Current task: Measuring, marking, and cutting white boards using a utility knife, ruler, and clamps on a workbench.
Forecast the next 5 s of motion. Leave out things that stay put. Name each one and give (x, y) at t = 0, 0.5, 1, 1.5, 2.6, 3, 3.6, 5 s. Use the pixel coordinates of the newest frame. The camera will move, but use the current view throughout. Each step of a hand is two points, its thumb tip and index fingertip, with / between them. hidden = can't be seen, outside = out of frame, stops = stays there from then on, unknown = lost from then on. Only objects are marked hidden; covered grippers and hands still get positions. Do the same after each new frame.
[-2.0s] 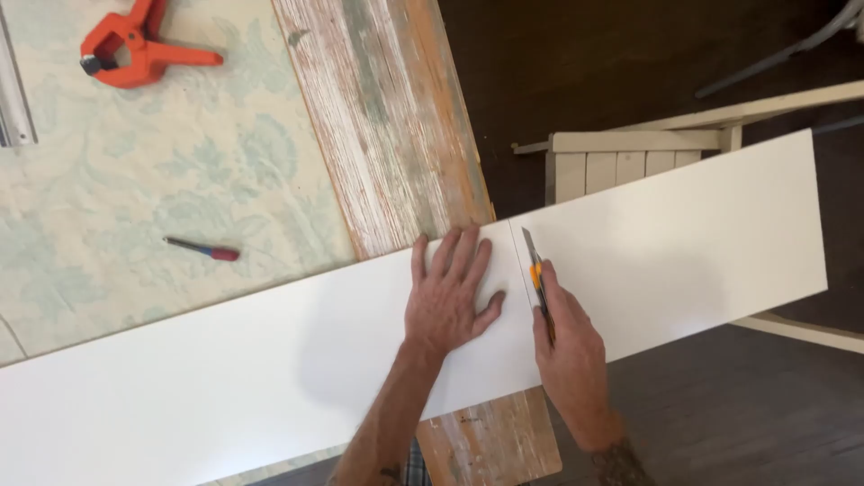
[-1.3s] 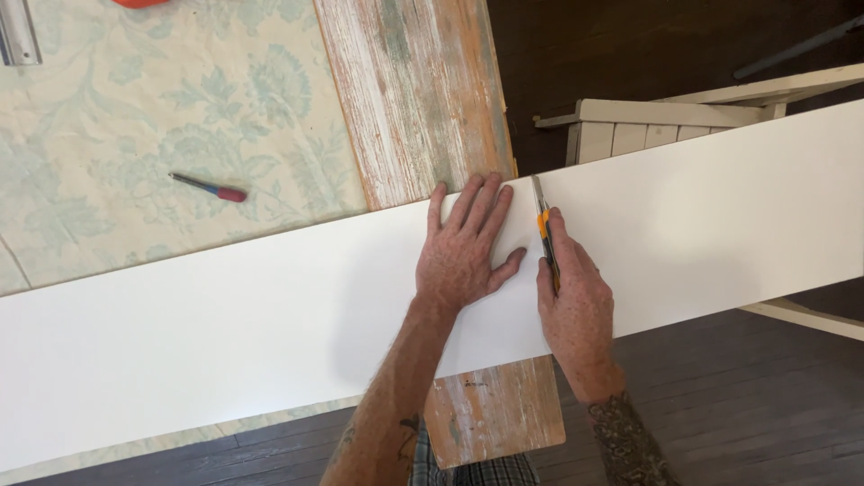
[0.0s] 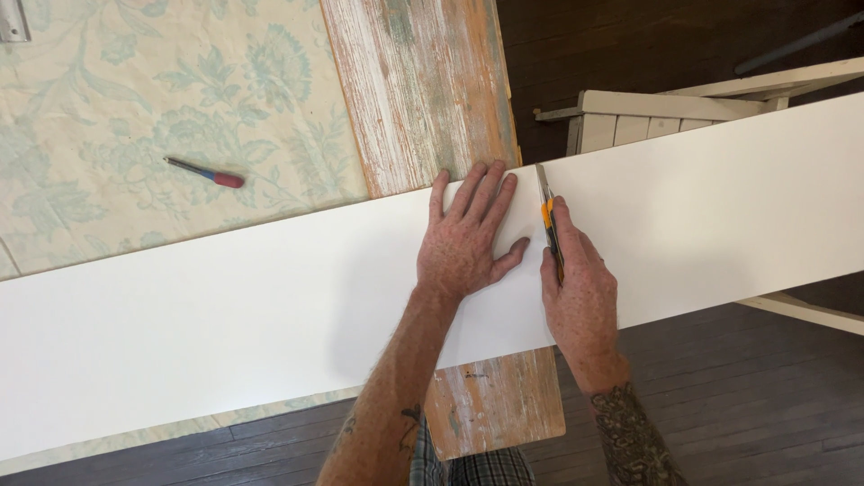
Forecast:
orange and black utility knife: (548, 217) (548, 217) (548, 215) (543, 212) (562, 323) (571, 372) (555, 226) (554, 285)
right hand: (549, 252)/(560, 199) (548, 251)/(560, 197) (549, 251)/(557, 198) (548, 254)/(551, 193) (564, 365)/(568, 310) (575, 430)/(579, 375) (552, 263)/(564, 206) (561, 326)/(559, 269)

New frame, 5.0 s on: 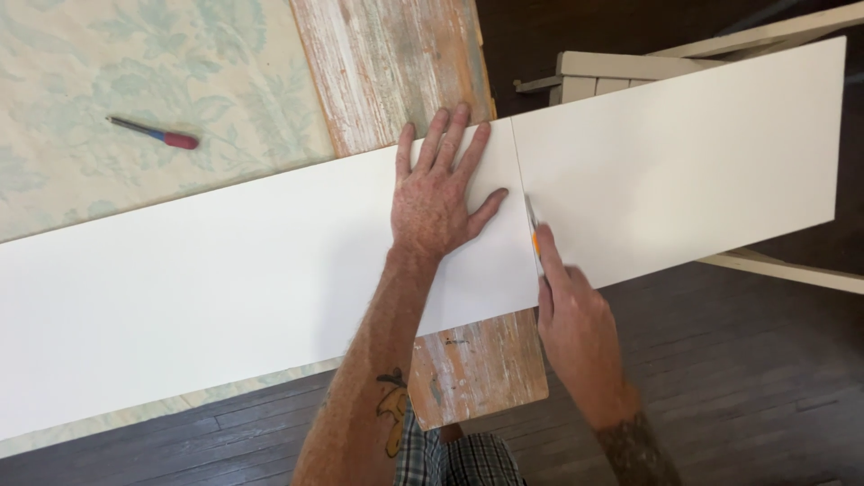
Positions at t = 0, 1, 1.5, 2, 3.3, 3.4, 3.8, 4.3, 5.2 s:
orange and black utility knife: (536, 244) (466, 325) (532, 192) (522, 174) hidden hidden (528, 173) (520, 175) (581, 372)
long white board: (385, 243) (443, 234) (461, 225) (451, 233) (468, 227) (460, 230) (442, 242) (441, 244) (455, 231)
left hand: (507, 192)/(491, 124) (584, 126)/(589, 81) (593, 144)/(583, 110) (593, 142)/(589, 120) (599, 137)/(586, 122) (597, 139)/(590, 121) (589, 143)/(583, 116) stops
right hand: (544, 286)/(541, 227) (473, 358)/(480, 310) (530, 232)/(540, 191) (523, 217)/(532, 165) unknown

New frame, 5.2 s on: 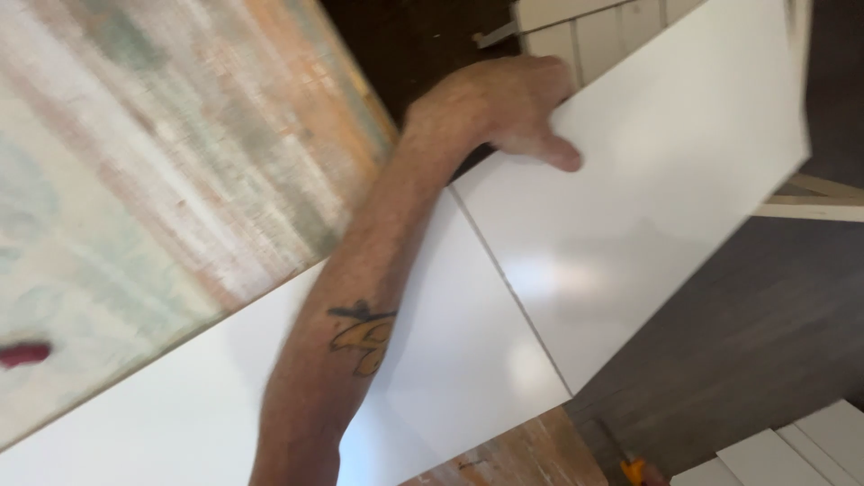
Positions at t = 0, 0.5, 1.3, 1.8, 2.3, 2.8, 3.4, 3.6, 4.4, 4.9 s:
orange and black utility knife: (635, 470) (485, 263) (567, 394) (626, 439) (479, 267) (462, 252) (543, 365) (587, 421) (496, 268) (468, 253)
long white board: (419, 344) (414, 357) (410, 355) (412, 352) (398, 367) (400, 365) (401, 357) (404, 356) (400, 360) (400, 363)
left hand: (569, 169)/(546, 126) (566, 172)/(548, 121) (558, 174)/(537, 129) (561, 174)/(531, 132) (557, 172)/(544, 123) (554, 174)/(544, 124) (550, 176)/(532, 126) (552, 171)/(524, 127) (551, 170)/(527, 129) (549, 173)/(539, 127)
right hand: (616, 472)/(606, 395) (496, 321)/(494, 255) (596, 447)/(576, 398) (606, 456)/(604, 384) (494, 323)/(490, 258) (480, 312)/(471, 241) (566, 426)/(551, 368) (591, 482)/(596, 422) (509, 329)/(509, 265) (486, 305)/(478, 253)

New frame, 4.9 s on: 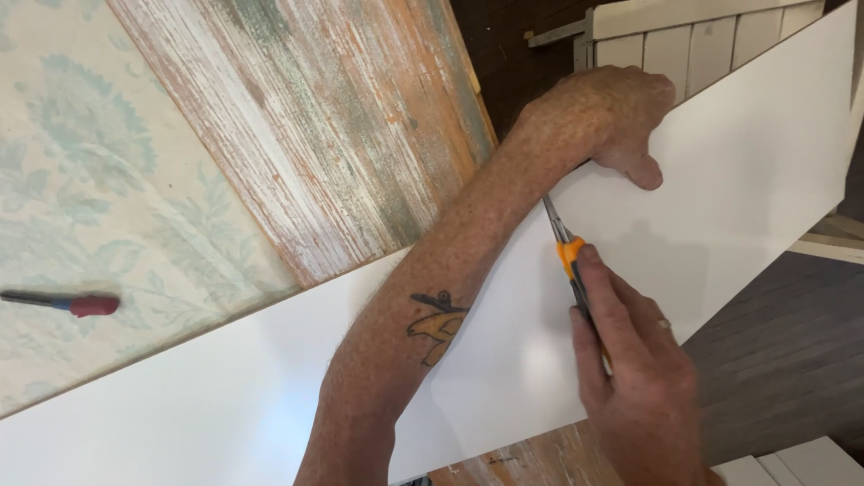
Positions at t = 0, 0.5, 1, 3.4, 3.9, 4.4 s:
orange and black utility knife: (571, 259) (592, 346) (723, 482) outside (721, 364) (759, 383)
long white board: (473, 358) (459, 354) (286, 387) outside (681, 128) (686, 148)
short white board piece: hidden hidden (753, 155) hidden hidden outside
left hand: (641, 188)/(638, 141) (649, 185)/(643, 131) (697, 124)/(694, 93) unknown
right hand: (580, 312)/(586, 260) (612, 419)/(605, 339) (651, 448)/(656, 402) outside (664, 349)/(667, 321) (694, 348)/(696, 342)

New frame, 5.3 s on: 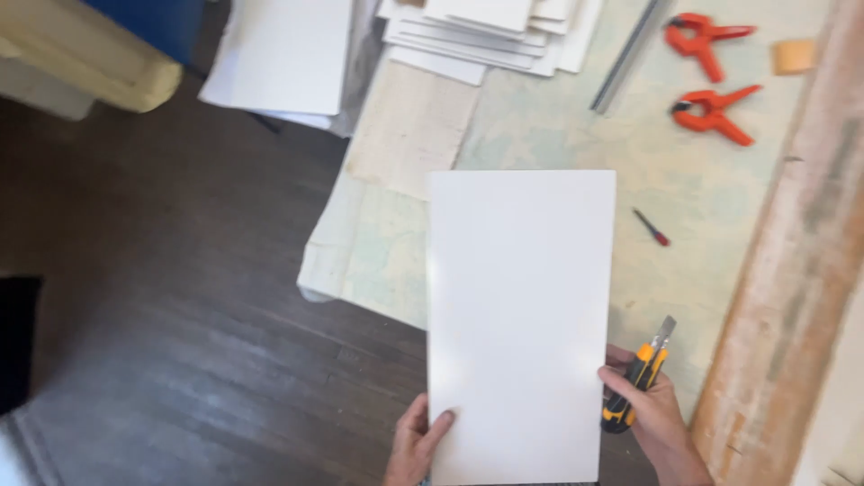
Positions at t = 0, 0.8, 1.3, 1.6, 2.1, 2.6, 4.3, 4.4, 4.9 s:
orange and black utility knife: (640, 374) (774, 388) outside (816, 383) (791, 377) (808, 379) hidden hidden hidden
short white board piece: (520, 327) (602, 371) (678, 333) (693, 327) (759, 306) (525, 288) (526, 253) stops
red and blue pen: (652, 227) (652, 227) (652, 227) (652, 227) (652, 227) (652, 227) hidden (609, 131) hidden
long metal ruler: (626, 54) (626, 54) (626, 54) (626, 54) (626, 54) (626, 54) (606, 72) (603, 78) (577, 101)
left hand: (448, 414)/(449, 402) (560, 357)/(536, 355) (579, 361)/(562, 359) (581, 364)/(571, 350) (626, 375)/(612, 360) (432, 315)/(441, 327) (469, 344)/(444, 323) (449, 300)/(432, 286) (518, 163)/(507, 134)
right hand: (602, 374)/(603, 355) (707, 407)/(670, 359) outside (783, 380)/(803, 383) (762, 381)/(799, 374) (660, 247)/(672, 230) (591, 95)/(603, 93) (581, 136)/(585, 124) (471, 285)/(485, 296)

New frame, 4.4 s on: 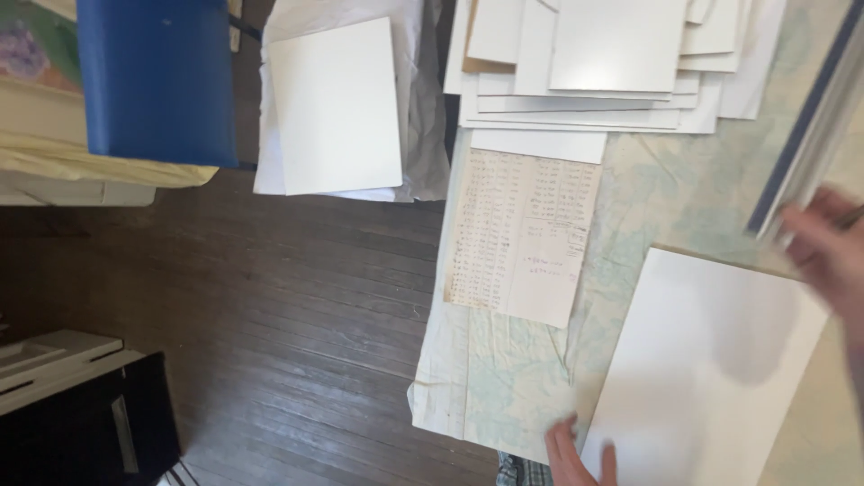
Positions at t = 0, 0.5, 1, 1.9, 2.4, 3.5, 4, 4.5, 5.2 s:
red and blue pen: (851, 217) hidden hidden hidden hidden hidden hidden hidden outside
long metal ruler: (814, 115) (813, 184) (763, 354) (789, 351) (807, 328) (829, 259) (824, 257) (837, 261) outside
left hand: (610, 445)/(579, 418) (722, 320)/(692, 270) (649, 390)/(670, 354) (685, 345)/(697, 322) (670, 402)/(645, 341) (693, 286)/(686, 268) stops
right hand: (785, 215)/(786, 190) (628, 408)/(653, 430) (813, 380)/(803, 330) (859, 390)/(860, 346) outside unknown

